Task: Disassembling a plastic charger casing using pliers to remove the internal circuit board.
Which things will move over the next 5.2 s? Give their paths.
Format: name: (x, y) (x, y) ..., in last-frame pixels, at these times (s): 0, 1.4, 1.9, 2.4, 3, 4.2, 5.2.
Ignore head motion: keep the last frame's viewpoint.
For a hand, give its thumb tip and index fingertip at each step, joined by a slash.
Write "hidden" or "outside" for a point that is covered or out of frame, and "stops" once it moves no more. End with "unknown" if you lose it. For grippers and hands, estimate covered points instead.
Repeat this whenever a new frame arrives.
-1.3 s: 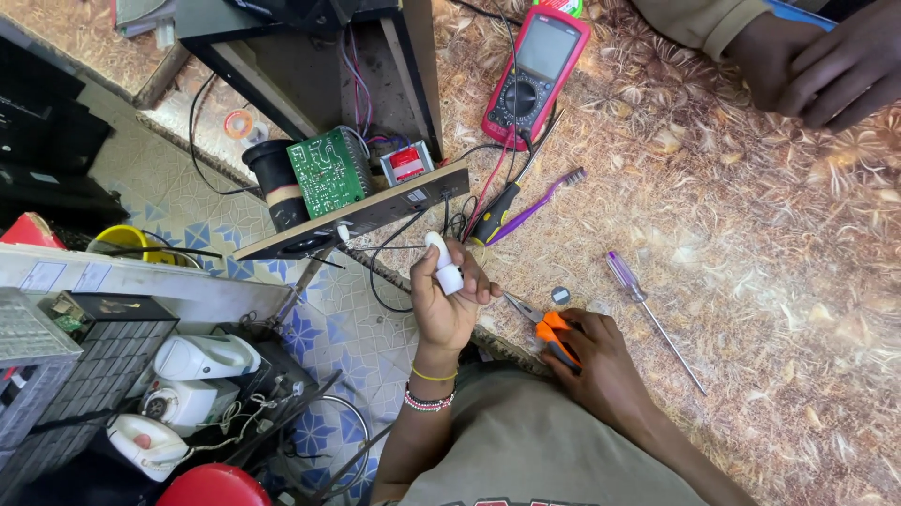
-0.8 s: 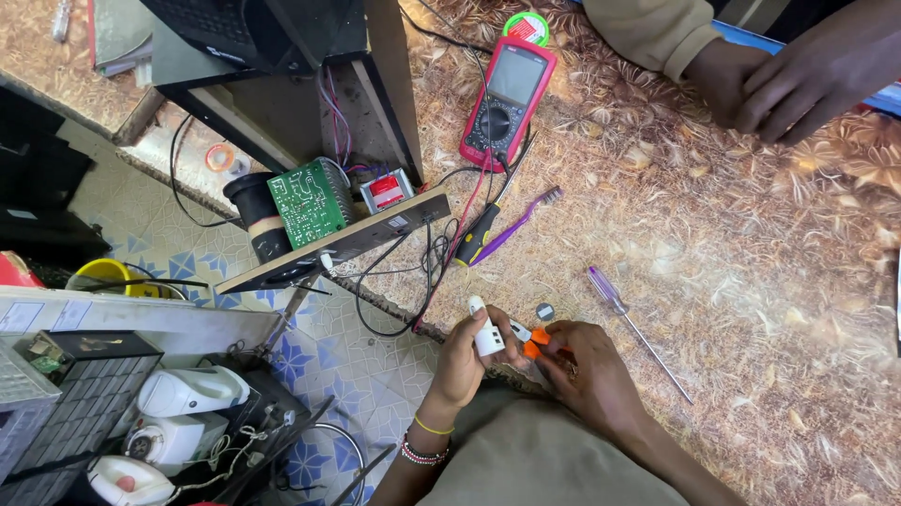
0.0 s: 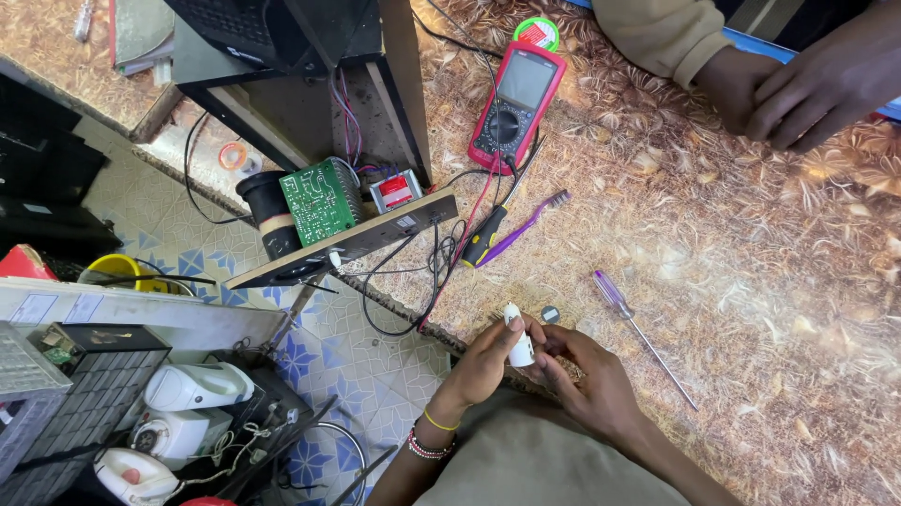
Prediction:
white plastic USB car charger: (518, 339) (478, 316) (462, 298) (464, 277) (455, 278) (454, 255) (467, 247)
orange-handled needle-nose pliers: hidden (541, 343) (546, 347) (550, 342) (538, 355) (510, 353) (501, 329)
left hand: (517, 321)/(541, 342) (469, 300)/(488, 300) (458, 283)/(477, 294) (461, 268)/(489, 275) (450, 263)/(478, 283) (445, 238)/(464, 252) (452, 226)/(472, 243)
right hand: (540, 361)/(540, 330) (535, 367)/(541, 330) (559, 371)/(562, 341) (562, 361)/(536, 353) (551, 372)/(527, 369) (513, 373)/(483, 376) (503, 336)/(481, 347)

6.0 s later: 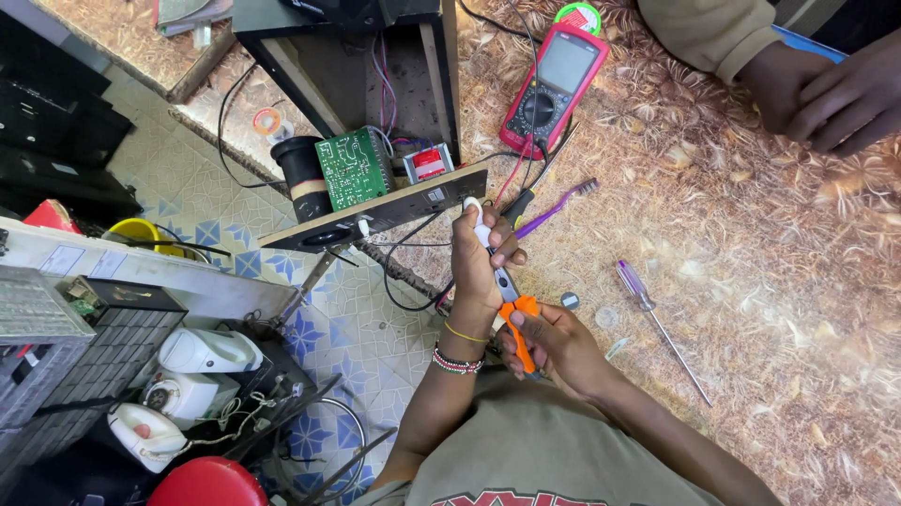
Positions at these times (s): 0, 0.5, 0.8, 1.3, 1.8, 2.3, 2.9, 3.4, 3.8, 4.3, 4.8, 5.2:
white plastic USB car charger: (480, 226) (471, 226) (470, 225) (468, 226) (463, 229) (464, 232) (502, 253) (558, 297) (570, 314) (594, 319) (592, 326) (606, 317)
orange-handled needle-nose pliers: (515, 306) (508, 307) (507, 306) (503, 308) (500, 311) (502, 312) (559, 347) (604, 346) stops
left hand: (472, 204)/(487, 224) (462, 206)/(480, 223) (458, 206)/(477, 222) (456, 206)/(473, 220) (453, 210)/(467, 223) (448, 211)/(467, 225) (474, 238)/(518, 240) (534, 277)/(570, 277) (544, 303)/(569, 290) (581, 343)/(590, 309) (591, 351)/(587, 344) (603, 339)/(582, 341)
right hand: (510, 310)/(517, 334) (500, 312)/(518, 342) (500, 311)/(509, 341) (495, 313)/(511, 344) (495, 317)/(505, 344) (496, 316)/(507, 346) (552, 364)/(566, 352) (582, 340)/(589, 316) (557, 336)/(592, 290) (591, 332)/(604, 294) (579, 339)/(600, 298) (598, 330)/(608, 292)

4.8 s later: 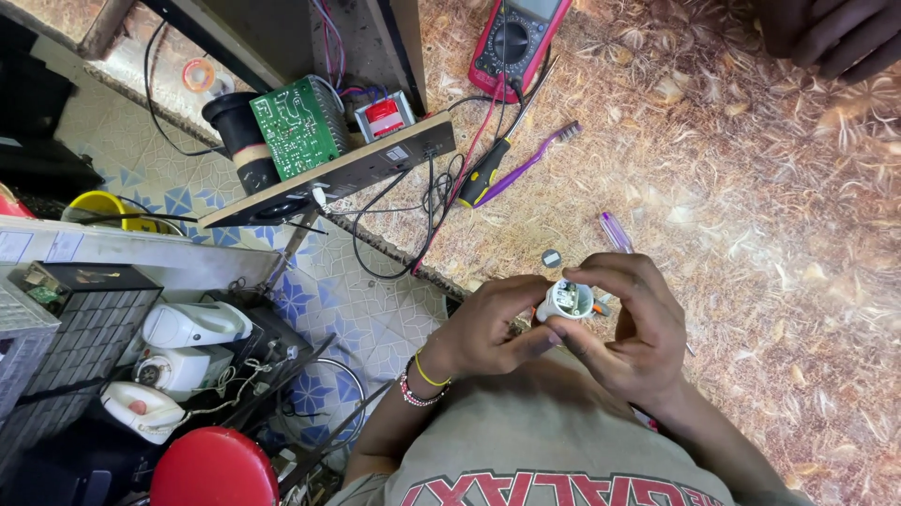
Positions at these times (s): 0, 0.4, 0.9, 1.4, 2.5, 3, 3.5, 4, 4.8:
white plastic USB car charger: (566, 301) (582, 288) (590, 280) (550, 288) (550, 308) (550, 319) (555, 346) (551, 359) (536, 324)
left hand: (565, 329)/(562, 319) (578, 314)/(558, 313) (587, 306)/(584, 288) (539, 296)/(545, 253) (533, 322)/(553, 270) (519, 335)/(521, 293) (537, 342)/(536, 306) (545, 343)/(546, 314) (510, 317)/(538, 307)
right hand: (552, 316)/(575, 269) (574, 304)/(585, 260) (580, 296)/(588, 252) (547, 319)/(554, 276) (567, 343)/(577, 291) (565, 341)/(581, 288) (553, 367)/(559, 328) (560, 375)/(556, 337) (540, 363)/(574, 316)

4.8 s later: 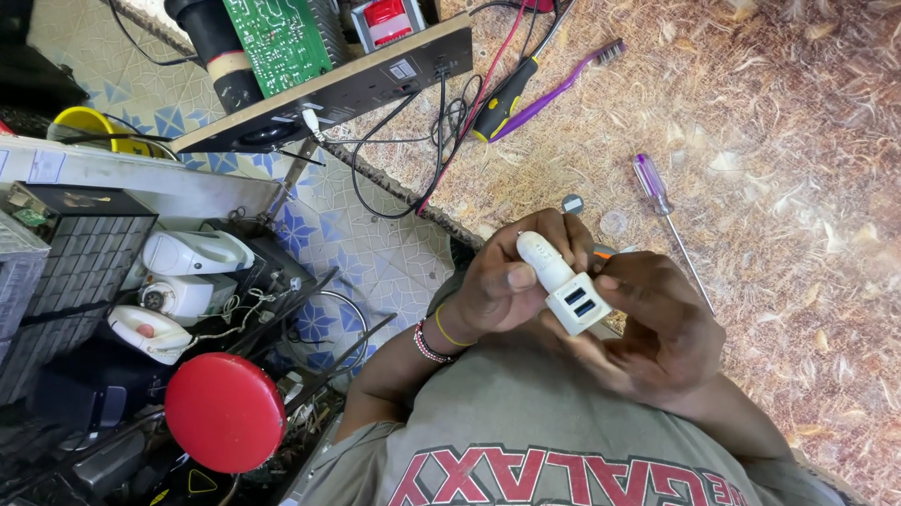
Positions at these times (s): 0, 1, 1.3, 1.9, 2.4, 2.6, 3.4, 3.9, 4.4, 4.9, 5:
white plastic USB car charger: (560, 282) (570, 313) (560, 299) (548, 295) (564, 299) (563, 304) (560, 304) (559, 298) stops
left hand: (532, 275)/(563, 263) (548, 302)/(548, 308) (535, 286)/(534, 300) (549, 267)/(533, 293) (566, 255)/(554, 308) (566, 262)/(543, 305) (563, 263)/(550, 317) (561, 251)/(556, 320) (558, 255)/(552, 304) (555, 254)/(539, 303) (556, 248)/(544, 299)
right hand: (558, 323)/(608, 277) (559, 350)/(593, 291) (617, 346)/(588, 275) (587, 333)/(563, 281) (596, 347)/(594, 286) (595, 356)/(594, 293) (593, 355)/(592, 294) (586, 349)/(592, 289) (589, 347)/(590, 290) (576, 343)/(581, 286) (576, 343)/(580, 286)

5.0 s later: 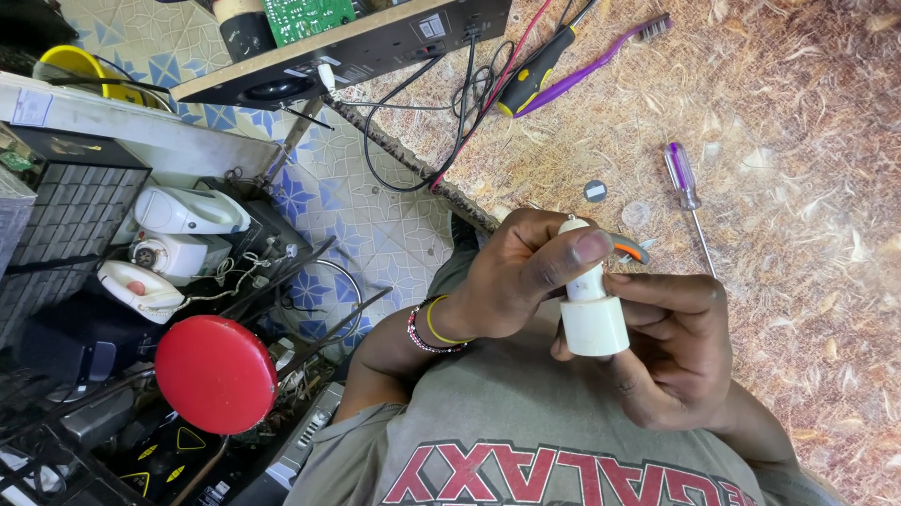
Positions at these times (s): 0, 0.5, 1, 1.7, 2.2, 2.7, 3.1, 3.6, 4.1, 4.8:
white plastic USB car charger: (587, 292) (593, 269) (591, 277) (569, 247) (602, 240) (590, 241) (563, 234) (585, 267) (601, 271) (604, 227)
left hand: (605, 243)/(580, 296) (588, 206)/(563, 266) (575, 217)/(578, 280) (545, 200)/(624, 200) (588, 238)/(660, 192) (593, 235)/(636, 248) (558, 215)/(591, 245) (605, 244)/(616, 283) (621, 263)/(641, 289) (625, 251)/(657, 182)
right hand: (605, 343)/(616, 283) (614, 330)/(614, 256) (620, 330)/(608, 274) (606, 274)/(576, 264) (613, 283)/(600, 214) (600, 280)/(563, 262) (577, 294)/(627, 267) (563, 324)/(619, 210) (576, 327)/(639, 212) (602, 253)/(606, 200)

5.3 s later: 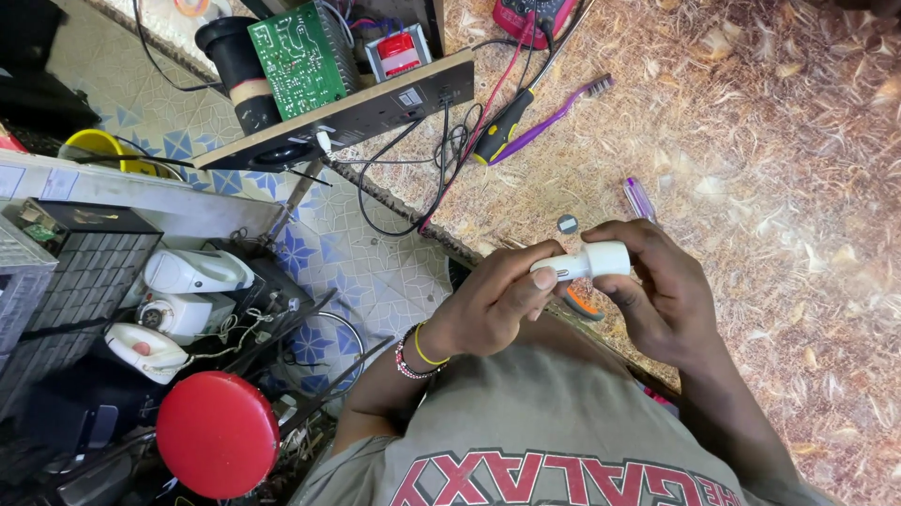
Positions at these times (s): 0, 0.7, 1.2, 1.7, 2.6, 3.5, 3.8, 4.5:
white plastic USB car charger: (583, 263) (581, 272) (582, 274) (585, 279) (587, 270) (595, 270) (594, 270) (572, 304)
left hand: (547, 273)/(559, 299) (555, 278)/(561, 303) (557, 297)/(561, 311) (558, 295)/(569, 320) (565, 278)/(578, 272) (561, 287)/(589, 285) (563, 290)/(583, 293) (551, 324)/(550, 344)
right hand: (601, 275)/(593, 233) (595, 287)/(589, 239) (600, 292)/(587, 250) (596, 293)/(583, 244) (598, 282)/(592, 238) (600, 284)/(594, 238) (599, 283)/(590, 237) (572, 318)/(555, 279)

